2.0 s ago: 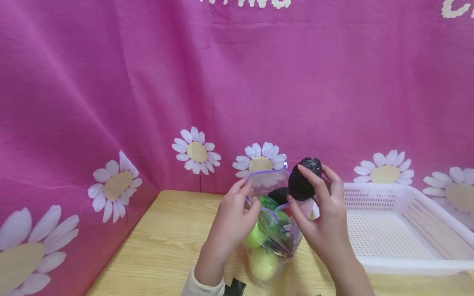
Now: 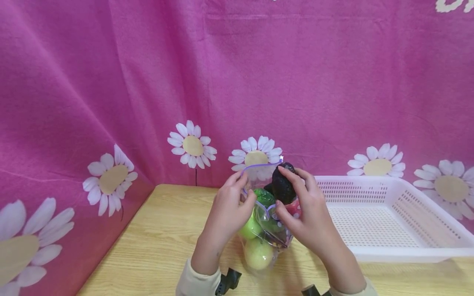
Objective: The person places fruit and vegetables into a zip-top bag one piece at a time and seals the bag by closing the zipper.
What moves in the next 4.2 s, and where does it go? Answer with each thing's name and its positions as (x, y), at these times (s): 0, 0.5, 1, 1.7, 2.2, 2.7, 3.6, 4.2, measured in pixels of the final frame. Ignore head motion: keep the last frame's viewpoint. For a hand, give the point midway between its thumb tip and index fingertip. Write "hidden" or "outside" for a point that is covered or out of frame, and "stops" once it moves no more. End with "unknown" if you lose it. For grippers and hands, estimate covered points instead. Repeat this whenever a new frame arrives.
dark avocado: (284, 183) (275, 187) (253, 197) (253, 197) (249, 208) (244, 220) (258, 224) (288, 221)
clear zip-top bag of produce: (265, 219) (265, 219) (266, 219) (266, 220) (268, 223) (260, 227) (268, 229) (279, 225)
left hand: (252, 180) (251, 180) (250, 180) (245, 186) (254, 194) (225, 175) (244, 181) (235, 183)
right hand: (279, 184) (280, 185) (277, 193) (268, 213) (285, 210) (283, 224) (307, 211) (335, 197)

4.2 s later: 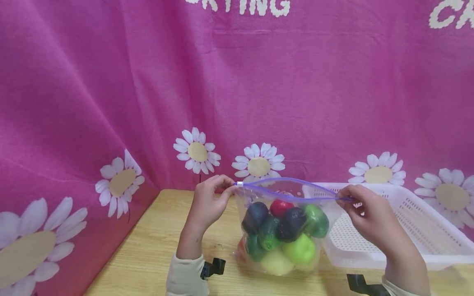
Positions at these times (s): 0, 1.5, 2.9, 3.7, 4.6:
dark avocado: (291, 224) hidden (291, 233) (284, 229) (279, 237)
clear zip-top bag of produce: (283, 228) (286, 230) (279, 237) (273, 234) (267, 241)
left hand: (240, 187) (249, 218) (234, 201) (221, 200) (222, 203)
right hand: (337, 201) (258, 212) (311, 202) (335, 202) (324, 213)

